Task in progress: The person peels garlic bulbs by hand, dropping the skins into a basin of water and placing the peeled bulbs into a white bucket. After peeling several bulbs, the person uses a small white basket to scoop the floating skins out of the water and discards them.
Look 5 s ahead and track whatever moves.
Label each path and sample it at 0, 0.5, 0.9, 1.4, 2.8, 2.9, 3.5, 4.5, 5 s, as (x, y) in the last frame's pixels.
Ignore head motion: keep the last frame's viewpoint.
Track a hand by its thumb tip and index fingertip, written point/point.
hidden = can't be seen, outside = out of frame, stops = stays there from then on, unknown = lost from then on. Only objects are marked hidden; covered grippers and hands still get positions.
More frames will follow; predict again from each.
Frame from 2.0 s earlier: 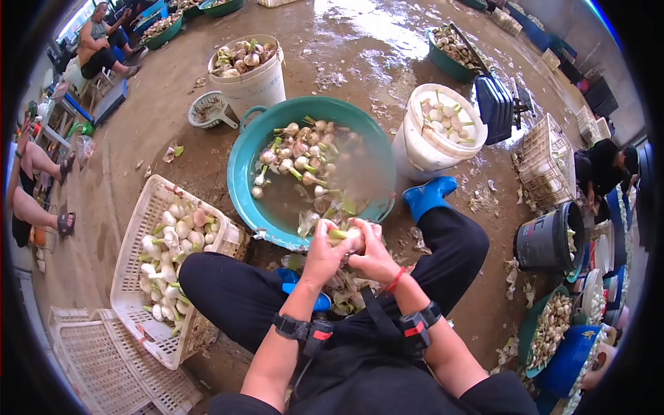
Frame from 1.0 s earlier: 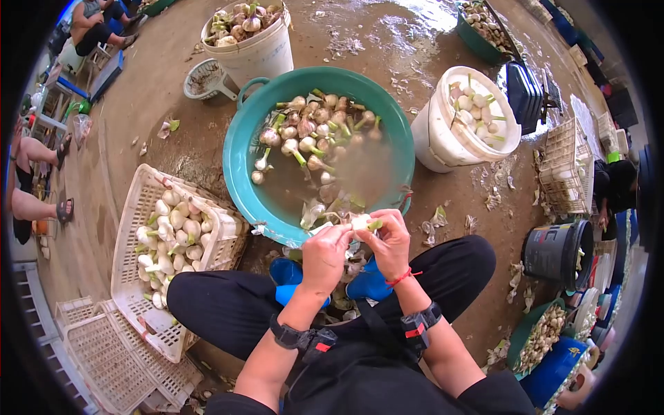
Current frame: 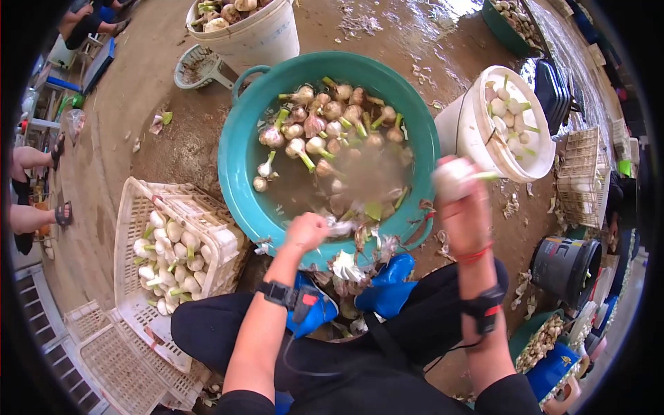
small garlic bulb with stem: (259, 184) (338, 199) (372, 213) (397, 227) (415, 198) (393, 201) hidden hidden hidden
small white garlic bulb with thin stem: (265, 169) (265, 169) (265, 169) (265, 169) (265, 169) (265, 169) (298, 197) (397, 210) hidden
white garlic bulb with thick green stem: (296, 147) (296, 147) (296, 147) (296, 147) (296, 147) (296, 147) (296, 147) (296, 147) (306, 176)
left hand: (324, 224)/(321, 223) (325, 197)/(336, 199) (360, 216)/(362, 214) (328, 210)/(325, 211) (353, 215)/(350, 213) (375, 204)/(374, 203) (304, 202)/(297, 187) (380, 215)/(381, 215) (309, 176)/(306, 170)
right hand: (477, 184)/(465, 172) (365, 220)/(368, 185) (375, 225)/(372, 202) (408, 213)/(387, 213) (417, 201)/(408, 185) (402, 205)/(398, 188) (433, 168)/(415, 162) (396, 212)/(394, 190) (427, 170)/(422, 150)

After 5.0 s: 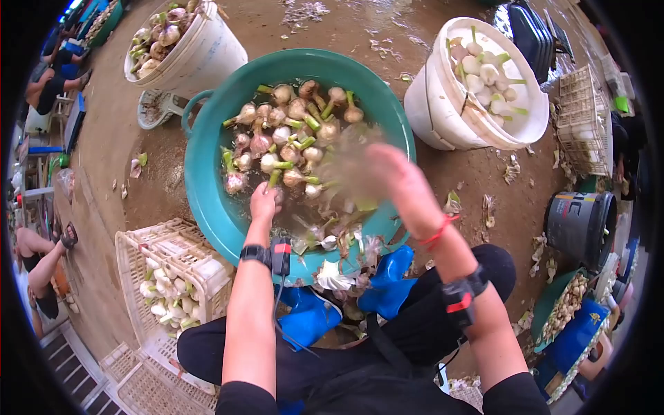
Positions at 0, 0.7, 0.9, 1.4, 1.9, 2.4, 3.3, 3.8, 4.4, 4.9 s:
white garlic bulb with thick green stem: (273, 192) (322, 233) (321, 232) (324, 233) (331, 249) (341, 246) hidden hidden hidden hidden
large purple-streaked garlic bulb: (236, 182) (236, 182) (236, 182) (236, 182) (236, 182) (236, 182) (259, 209) (265, 278) (323, 278) (319, 334)
left hand: (277, 190)/(274, 184) (297, 238)/(295, 228) (300, 246)/(295, 237) (305, 255)/(302, 238) (303, 252)/(303, 239) (331, 280)/(331, 289) (265, 193)/(265, 196) (276, 237)/(277, 222) (311, 247)/(313, 234) (294, 238)/(296, 229)
right hand: (374, 174)/(370, 147) (323, 252)/(319, 232) (327, 233)/(315, 231) (330, 253)/(316, 233) (323, 283)/(311, 243) (336, 243)/(311, 225) (286, 244)/(287, 210) (301, 267)/(288, 226) (358, 216)/(320, 234) (348, 295)/(322, 252)

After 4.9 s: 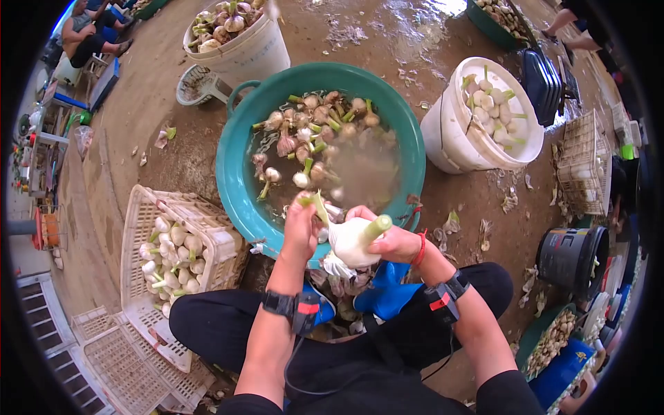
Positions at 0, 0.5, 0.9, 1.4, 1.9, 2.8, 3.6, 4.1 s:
large purple-streaked garlic bulb: (354, 242) (358, 210) (378, 195) (356, 190) (341, 191) (345, 206) hidden hidden
small garlic bulb with long stem: (272, 174) (272, 174) (272, 174) (272, 174) (272, 174) (272, 174) (289, 216) (328, 244)
left hand: (321, 204)/(324, 197) (338, 218)/(330, 216) (343, 243)/(343, 235) (327, 222)/(325, 219) (317, 207)/(314, 198) (313, 213)/(316, 209) (300, 213)/(301, 215) (314, 227)/(319, 225)
right hand: (366, 247)/(345, 215) (369, 194)/(359, 193) (391, 181)/(372, 180) (375, 179)/(360, 182) (358, 183)/(344, 184) (373, 191)/(368, 204) (315, 230)/(304, 200) (328, 248)/(327, 222)

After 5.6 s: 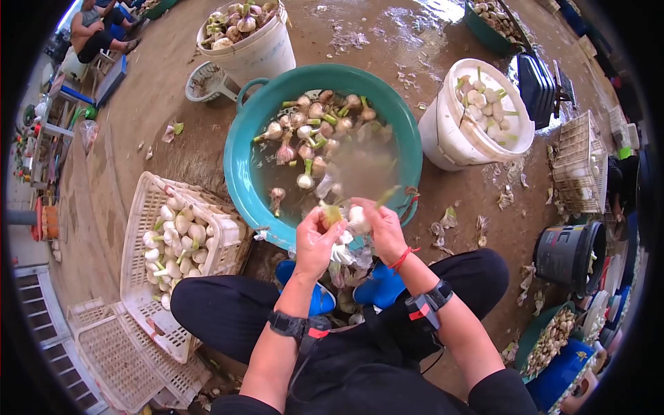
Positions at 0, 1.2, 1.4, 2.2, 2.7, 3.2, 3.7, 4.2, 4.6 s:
small garlic bulb with long stem: (359, 218) (483, 109) hidden hidden hidden hidden hidden hidden hidden
small pinkish garlic bulb: (277, 194) (277, 194) (302, 190) (346, 213) (355, 212) (383, 201) (400, 156) (480, 99) hidden
pale garlic bulb with green stem: (305, 181) (305, 181) (305, 181) (305, 181) (305, 181) (305, 181) (305, 181) (305, 181) (350, 178)
left hand: (342, 217)/(336, 219) (306, 203)/(296, 194) (301, 196)/(294, 196) (333, 208)/(334, 207) (339, 218)/(344, 215) (354, 233)/(343, 232) (378, 166)/(378, 162) (314, 181)/(309, 180) (342, 156)/(345, 156)
right hand: (359, 215)/(346, 205) (449, 141)/(431, 131) (362, 181)/(364, 158) (348, 212)/(342, 203) (350, 212)/(348, 206) (388, 186)/(370, 177) (421, 143)/(402, 145) (479, 114)/(459, 112) (353, 174)/(350, 147)

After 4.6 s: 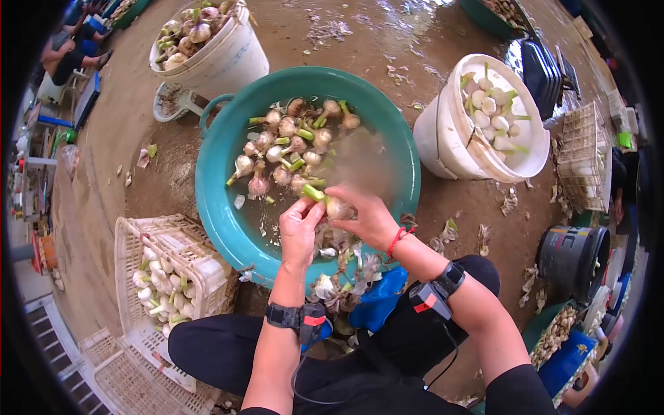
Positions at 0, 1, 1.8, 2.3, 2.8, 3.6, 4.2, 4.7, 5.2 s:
pale garlic bulb with green stem: (336, 206) (354, 222) (361, 208) (365, 215) (485, 153) hidden hidden hidden hidden
beige garlic bulb with green stem: hidden (305, 187) (305, 187) (305, 187) (305, 187) (357, 208) (357, 218) (370, 224) (382, 210)
left hand: (321, 201)/(326, 199) (334, 224)/(328, 217) (345, 223)/(344, 212) (352, 234)/(353, 236) (329, 243)/(329, 234) (340, 202)/(344, 202) (347, 216)/(347, 213) (351, 214)/(339, 219) (370, 233)/(363, 236)
right hand: (336, 223)/(330, 192) (341, 233)/(339, 215) (358, 211)/(360, 198) (371, 212)/(369, 205) (486, 156)/(460, 145) (357, 226)/(351, 194) (364, 211)/(346, 220) (372, 213)/(360, 196) (383, 196)/(375, 196)

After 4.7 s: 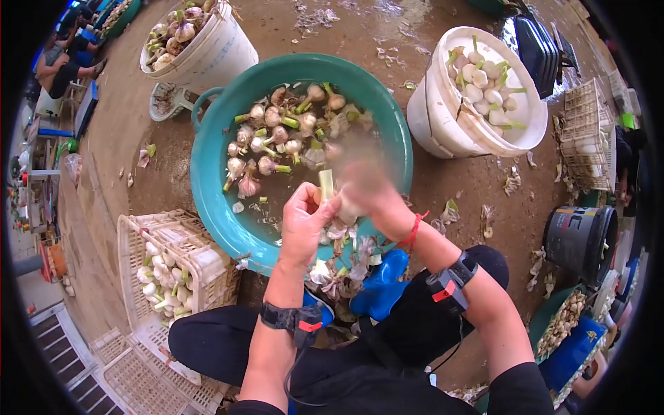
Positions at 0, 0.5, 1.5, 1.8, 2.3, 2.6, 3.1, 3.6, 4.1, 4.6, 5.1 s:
beige garlic bulb with green stem: (351, 200) (363, 185) hidden hidden hidden hidden hidden hidden hidden hidden hidden
garlic bulb with short green stem: hidden hidden (343, 186) (346, 190) (339, 197) (333, 197) (355, 208) (343, 202) (402, 141) hidden hidden
brownish garlic bulb: hidden hidden hidden hidden hidden hidden hidden hidden hidden (308, 197) (325, 206)
left hand: (330, 191)/(320, 197) (355, 211)/(348, 215) (341, 191)/(345, 181) (333, 191)/(337, 185) (325, 187)/(327, 190) (329, 188)/(321, 199) (337, 218)/(328, 221) (330, 211)/(329, 203) (326, 235)/(324, 233) (298, 200)/(298, 187) (308, 208)/(313, 207)
right hand: (350, 188)/(339, 172) (363, 170)/(355, 172) (351, 200)/(353, 169) (345, 206)/(339, 174) (338, 200)/(331, 187) (345, 189)/(340, 191) (347, 195)/(341, 196) (342, 203)/(342, 192) (431, 138)/(407, 122) (325, 216)/(328, 172) (331, 221)/(327, 192)

